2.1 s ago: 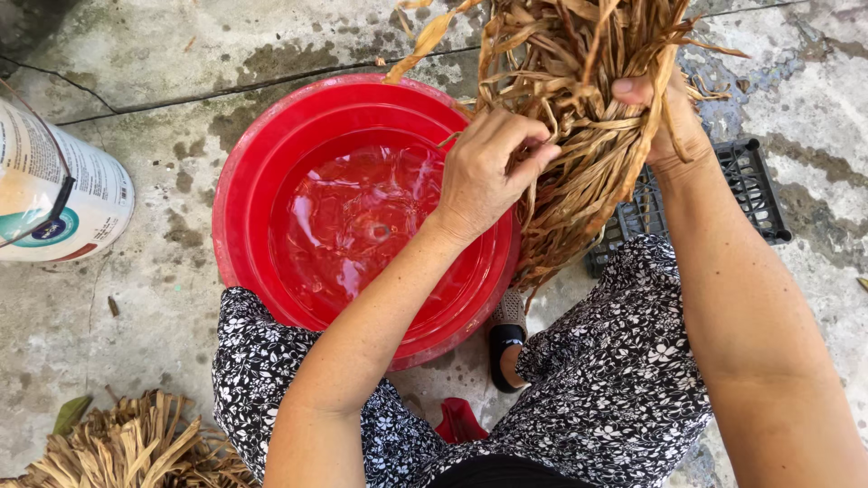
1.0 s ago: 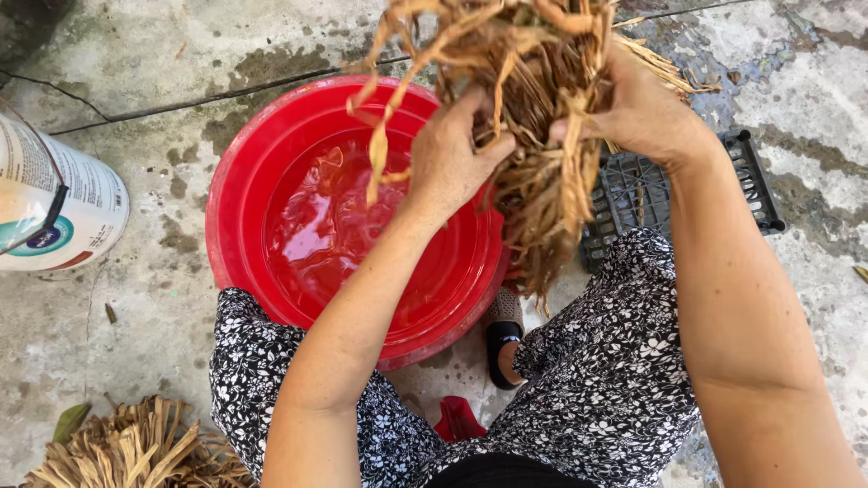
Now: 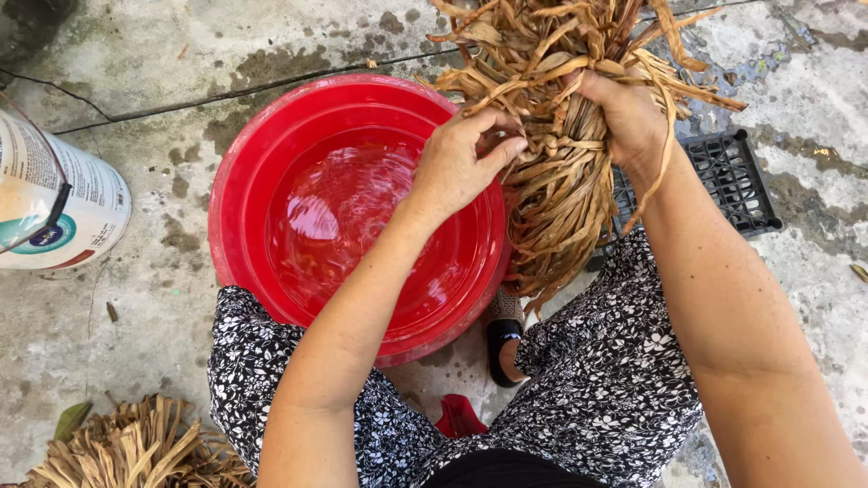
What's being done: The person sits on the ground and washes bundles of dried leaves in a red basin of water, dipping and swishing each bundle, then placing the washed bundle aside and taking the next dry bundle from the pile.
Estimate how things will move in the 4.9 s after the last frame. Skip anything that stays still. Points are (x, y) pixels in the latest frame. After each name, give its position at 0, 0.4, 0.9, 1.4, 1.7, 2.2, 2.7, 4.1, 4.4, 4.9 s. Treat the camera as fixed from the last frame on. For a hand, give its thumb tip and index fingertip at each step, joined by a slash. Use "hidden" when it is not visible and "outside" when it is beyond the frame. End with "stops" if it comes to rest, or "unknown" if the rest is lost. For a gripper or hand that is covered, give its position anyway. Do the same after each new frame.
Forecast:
left hand: (524, 147)/(515, 135) (506, 158)/(502, 146) (493, 125)/(479, 111) (536, 156)/(541, 147) (522, 169)/(524, 152) (486, 166)/(490, 143) (520, 195)/(517, 173) (441, 116)/(450, 106) (505, 174)/(496, 193) (491, 171)/(485, 153)
right hand: (571, 78)/(565, 59) (563, 92)/(555, 71) (536, 131)/(536, 94) (546, 107)/(542, 73) (541, 112)/(535, 85) (532, 106)/(543, 68) (558, 100)/(553, 86) (558, 89)/(568, 49) (563, 99)/(586, 43) (539, 112)/(575, 65)

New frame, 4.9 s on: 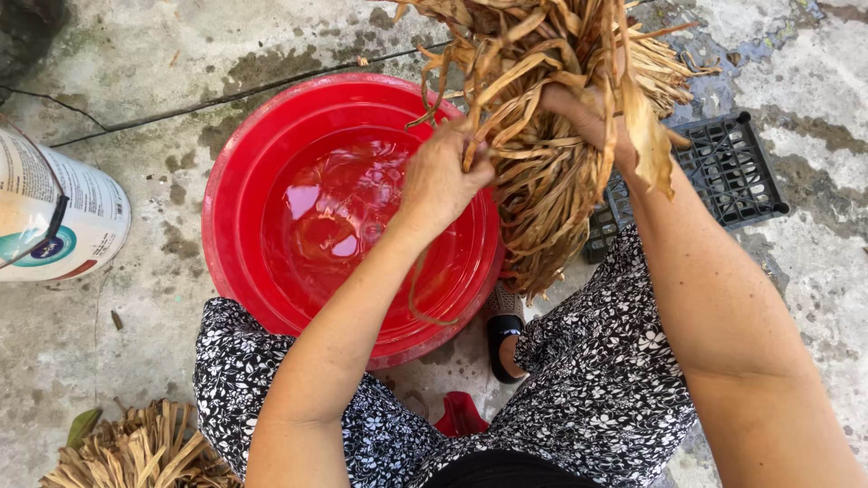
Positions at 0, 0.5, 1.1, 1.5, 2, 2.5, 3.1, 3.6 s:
large bundle of dried leaves: (549, 119) (547, 117) (550, 118) (541, 122) (550, 119) (439, 124) (395, 137) (413, 142)
left hand: (484, 167)/(477, 149) (500, 155)/(507, 163) (503, 179)/(494, 127) (484, 162)/(473, 130) (505, 213)/(501, 210) (491, 175)/(471, 127) (397, 106)/(393, 80) (431, 123)/(440, 122)
right hand: (530, 106)/(566, 55) (529, 108)/(534, 70) (538, 103)/(542, 75) (520, 111)/(523, 81) (533, 95)/(549, 49) (446, 141)/(482, 44) (377, 132)/(380, 36) (462, 164)/(463, 147)

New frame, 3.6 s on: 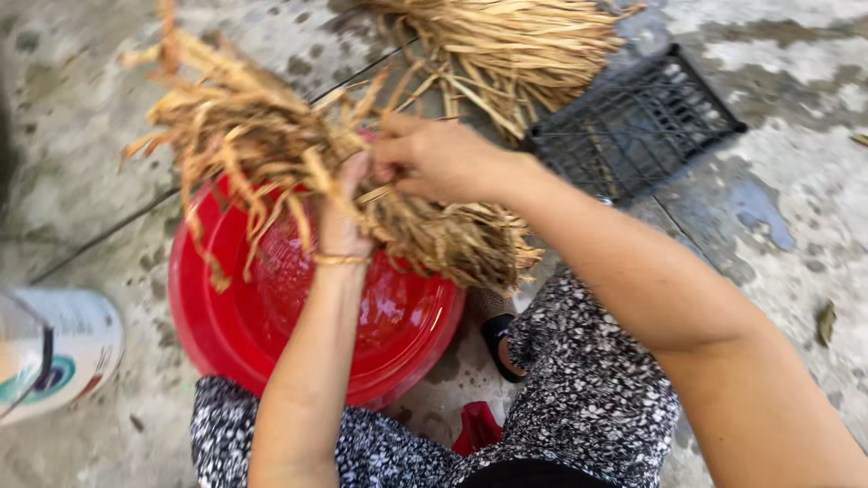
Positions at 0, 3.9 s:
large bundle of dried leaves: (346, 183) (250, 393)
left hand: (360, 158)/(370, 153) (242, 428)/(232, 426)
right hand: (396, 191)/(391, 175) (452, 70)/(450, 56)

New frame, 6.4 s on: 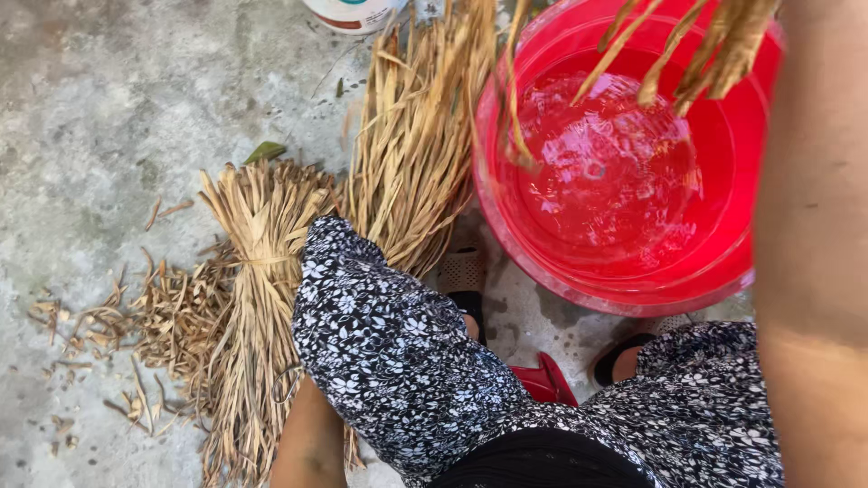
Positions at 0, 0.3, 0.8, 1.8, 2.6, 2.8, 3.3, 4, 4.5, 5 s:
small bunch of dried leaf strips: (726, 41) (758, 112) (612, 91) (589, 96) (607, 102) (594, 112) (594, 113) (567, 128) (561, 133) (563, 134)
left hand: (382, 296)/(369, 263) (344, 305)/(334, 271) (417, 152)/(420, 98) (564, 193)/(561, 200) (576, 169)/(596, 180) (552, 172)/(580, 173) (558, 160)/(586, 171) (601, 274)/(597, 257) (550, 152)/(596, 151) (556, 133)/(584, 141)
right hand: (622, 1)/outside (744, 7)/outside (639, 187)/(680, 181) (570, 192)/(568, 200) (604, 167)/(612, 160) (550, 173)/(562, 165) (554, 170)/(576, 159) (575, 181)/(587, 175) (540, 180)/(551, 174) (553, 167)/(566, 149)

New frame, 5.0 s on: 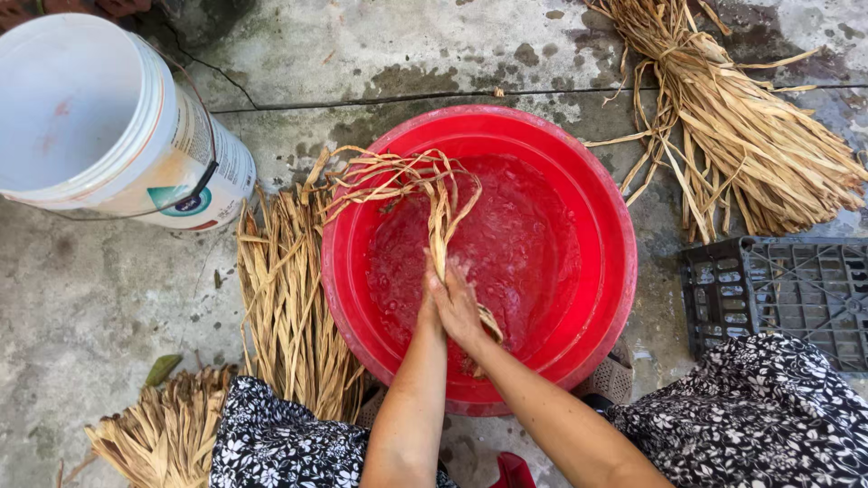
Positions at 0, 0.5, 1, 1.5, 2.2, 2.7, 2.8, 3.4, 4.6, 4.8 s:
small bunch of dried leaf strips: (439, 230) (475, 244) (480, 253) (458, 256) (483, 273) (508, 303) (518, 301) (474, 287) (452, 291) (446, 283)
left hand: (433, 233)/(463, 227) (509, 264)/(502, 254) (459, 229)/(500, 252) (443, 224)/(470, 220) (495, 247)/(497, 241) (551, 332)/(545, 320) (523, 281)/(530, 287) (471, 242)/(494, 246) (472, 245)/(483, 247) (462, 244)/(468, 248)
right hand: (440, 266)/(450, 241) (510, 232)/(503, 234) (463, 260)/(471, 248) (455, 256)/(463, 230) (478, 246)/(488, 233) (483, 269)/(492, 254) (489, 263)/(486, 249) (480, 235)/(481, 222) (538, 215)/(533, 216) (536, 218)/(533, 212)

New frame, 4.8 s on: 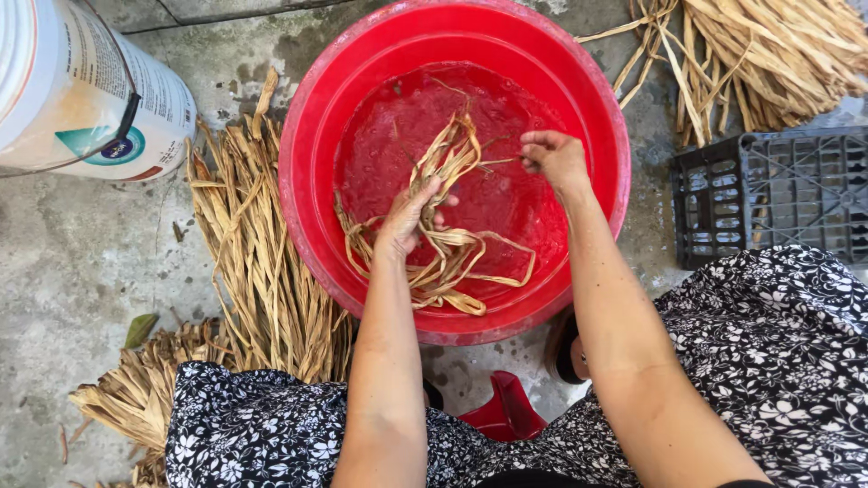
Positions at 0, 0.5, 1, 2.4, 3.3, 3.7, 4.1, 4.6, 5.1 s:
small bunch of dried leaf strips: (427, 217) (418, 200) (437, 164) (416, 162) (449, 160) (449, 160) (450, 155) stops
left hand: (440, 173)/(448, 177) (428, 152)/(439, 150) (440, 108)/(456, 91) (415, 176)/(443, 163) (416, 167)/(418, 175) (441, 194)/(449, 204) (405, 145)/(407, 145) (387, 188)/(408, 207) (401, 189)/(404, 196)
right hand: (519, 137)/(516, 131) (578, 88)/(569, 73) (668, 30)/outside (401, 193)/(420, 159) (512, 148)/(506, 146) (515, 200)/(495, 172) (466, 192)/(456, 148) (427, 240)/(418, 239) (486, 168)/(482, 156)

